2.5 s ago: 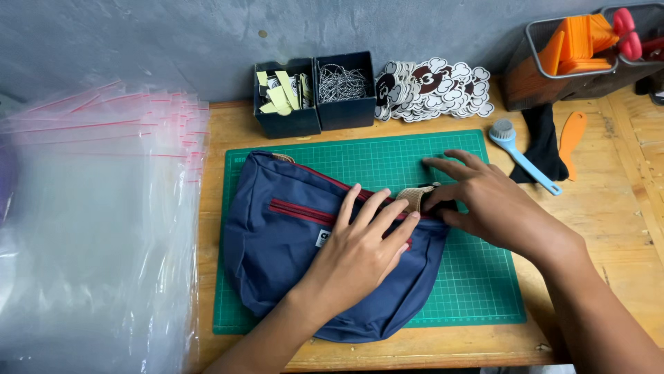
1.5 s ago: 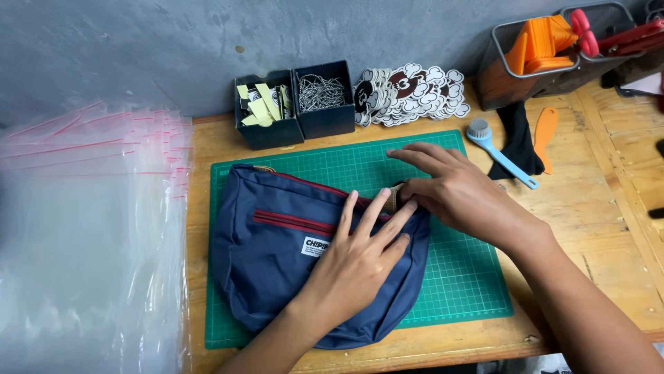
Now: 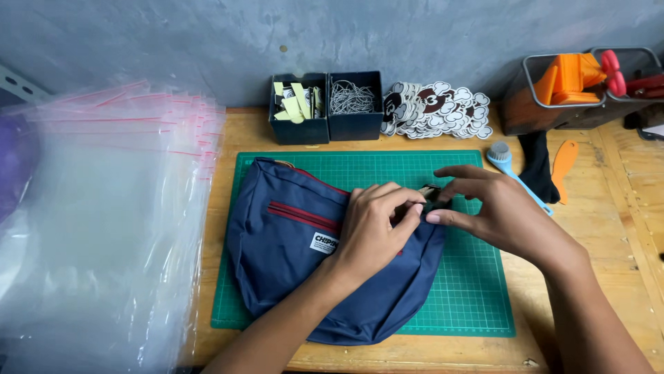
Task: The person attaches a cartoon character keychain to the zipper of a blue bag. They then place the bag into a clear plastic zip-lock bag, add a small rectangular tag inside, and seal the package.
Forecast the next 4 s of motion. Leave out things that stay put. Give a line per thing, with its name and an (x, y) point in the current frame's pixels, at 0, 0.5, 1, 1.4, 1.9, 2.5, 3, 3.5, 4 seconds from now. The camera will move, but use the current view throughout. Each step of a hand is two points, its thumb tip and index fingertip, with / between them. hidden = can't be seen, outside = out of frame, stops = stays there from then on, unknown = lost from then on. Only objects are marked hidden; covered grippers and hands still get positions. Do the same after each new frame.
navy blue bag with red zippers: (332, 252) (323, 250) (314, 247) (303, 235) (301, 235) (308, 244) (320, 249) stops
small metal ball chain: hidden hidden hidden hidden hidden (452, 179) (401, 204) (406, 195) (409, 204)
left hand: (420, 208)/(423, 206) (411, 204)/(407, 204) (388, 187)/(382, 190) (357, 164)/(351, 163) (364, 164)/(358, 163) (388, 183)/(386, 177) (399, 191)/(402, 187) stops
right hand: (432, 222)/(437, 207) (416, 217)/(417, 204) (403, 204)/(403, 194) (368, 102)/(367, 98) (355, 95)/(349, 91) (440, 165)/(436, 163) (420, 197)/(411, 192) (423, 195)/(407, 190) (431, 198)/(422, 199)

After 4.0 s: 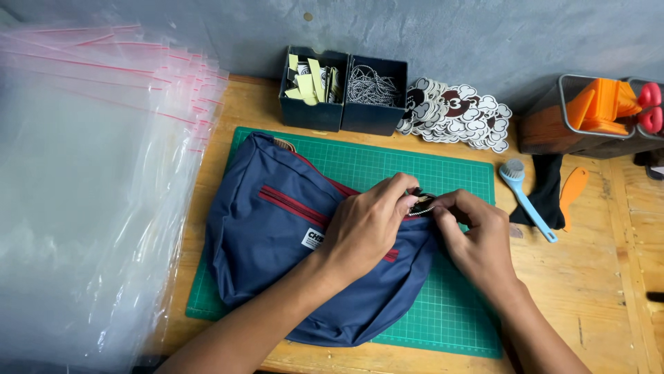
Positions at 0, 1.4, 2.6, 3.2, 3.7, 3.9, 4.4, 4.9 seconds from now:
small metal ball chain: (420, 211) (426, 209) (420, 213) (416, 215) (429, 211) (434, 212) (431, 212) (438, 213)
left hand: (413, 197)/(418, 193) (416, 204)/(422, 201) (416, 205)/(423, 199) (406, 213)/(414, 183) (409, 205)/(415, 191) (425, 211)/(433, 209) (427, 209)/(436, 177) (424, 214)/(438, 184)
right hand: (442, 207)/(432, 206) (439, 205)/(435, 208) (421, 217)/(420, 218) (422, 211)/(418, 213) (449, 211)/(445, 189) (438, 219)/(440, 205) (431, 225)/(437, 222) (435, 231)/(429, 218)

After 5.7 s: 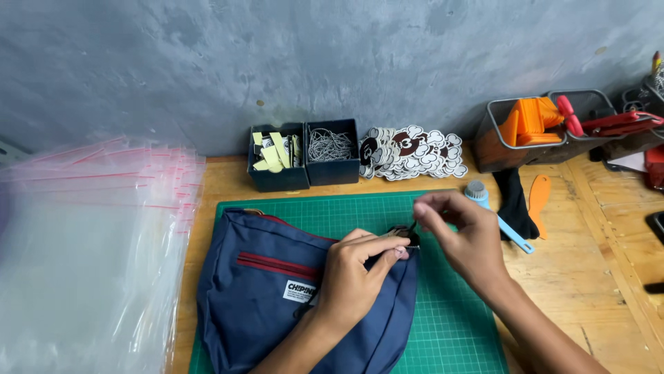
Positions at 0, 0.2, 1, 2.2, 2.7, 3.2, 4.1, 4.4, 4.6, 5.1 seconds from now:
cartoon skull-and-bones keychain tag: (412, 145) (412, 145) (453, 182) (422, 270) (420, 272) (416, 271) (429, 268) (433, 266) (430, 269) (410, 274)
right hand: (418, 209)/(418, 207) (426, 149)/(432, 150) (471, 167)/(473, 150) (422, 249)/(413, 236) (422, 250)/(415, 237) (421, 251)/(412, 240) (431, 241)/(422, 231) (430, 234)/(421, 227) (425, 238)/(416, 231) (409, 250)/(400, 242)

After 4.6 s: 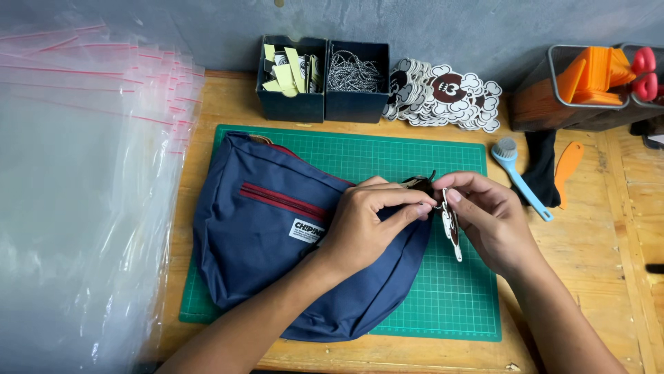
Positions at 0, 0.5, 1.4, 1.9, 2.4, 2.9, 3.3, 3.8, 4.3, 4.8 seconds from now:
cartoon skull-and-bones keychain tag: (451, 224) (434, 228) (433, 217) (429, 217) (443, 220) (445, 225) (445, 225) (440, 225) (422, 225) (422, 228)
left hand: (427, 204)/(438, 200) (427, 202)/(434, 198) (426, 203)/(428, 204) (424, 204)/(423, 210) (425, 208)/(427, 216) (425, 213)/(428, 219) (429, 207)/(432, 217) (423, 203)/(427, 206) (423, 201)/(432, 182) (427, 211)/(427, 168)
right hand: (450, 192)/(440, 184) (435, 202)/(426, 193) (440, 199)/(434, 196) (442, 203)/(432, 202) (444, 196)/(442, 188) (443, 194)/(441, 183) (443, 198)/(441, 189) (437, 203)/(437, 198) (443, 206)/(444, 203) (432, 215)/(429, 197)

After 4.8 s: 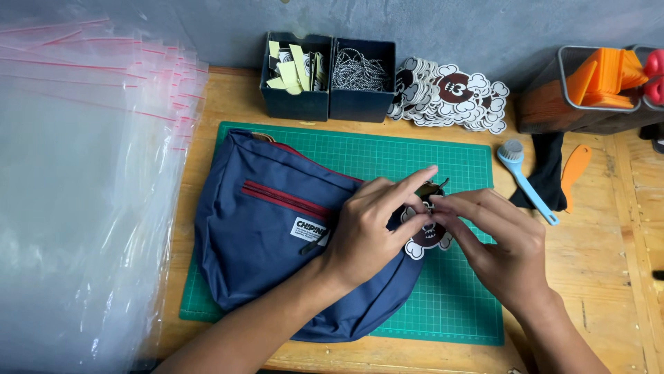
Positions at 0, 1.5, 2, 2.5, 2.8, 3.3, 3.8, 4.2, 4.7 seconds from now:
small metal ball chain: (431, 211) (437, 198) (440, 204) (438, 205) (437, 205) (434, 205) (433, 202) (428, 207) (423, 214)
cartoon skull-and-bones keychain tag: (426, 231) (424, 230) (428, 232) (429, 232) (428, 233) (427, 233) (424, 232) (422, 240) (416, 240)
left hand: (432, 213)/(434, 171) (412, 202)/(429, 189) (436, 211)/(446, 204) (431, 209)/(433, 212) (433, 208)/(428, 214) (426, 202)/(425, 209) (433, 207)/(437, 195) (435, 202)/(442, 210) (418, 218)/(409, 216)
right hand: (437, 218)/(434, 199) (451, 198)/(449, 198) (449, 200)/(445, 199) (443, 206)/(443, 179) (430, 223)/(433, 187) (444, 207)/(436, 209) (441, 199)/(447, 186) (437, 202)/(447, 193) (423, 205)/(432, 193)

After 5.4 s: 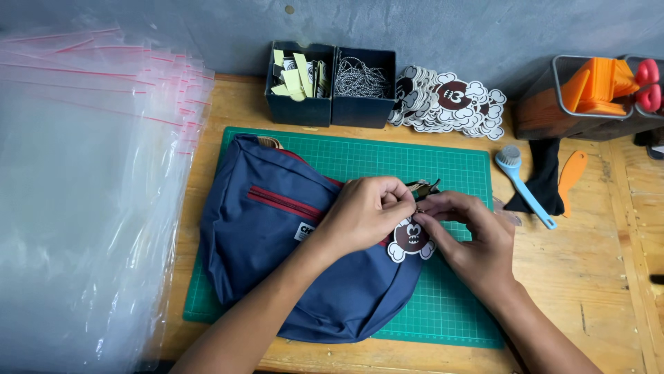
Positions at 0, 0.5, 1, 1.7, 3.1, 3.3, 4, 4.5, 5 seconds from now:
left hand: (414, 211)/(409, 213) (411, 212)/(412, 211) (412, 211)/(412, 206) (408, 211)/(410, 207) (410, 212)/(420, 198) (412, 211)/(422, 197) (407, 211)/(418, 195) (407, 205)/(419, 192) (405, 206)/(416, 189)
right hand: (418, 214)/(431, 196) (424, 211)/(426, 198) (427, 206)/(421, 202) (421, 204)/(421, 201) (424, 202)/(425, 203) (425, 201)/(424, 202) (423, 202)/(424, 201) (424, 200)/(421, 199) (411, 206)/(415, 194)

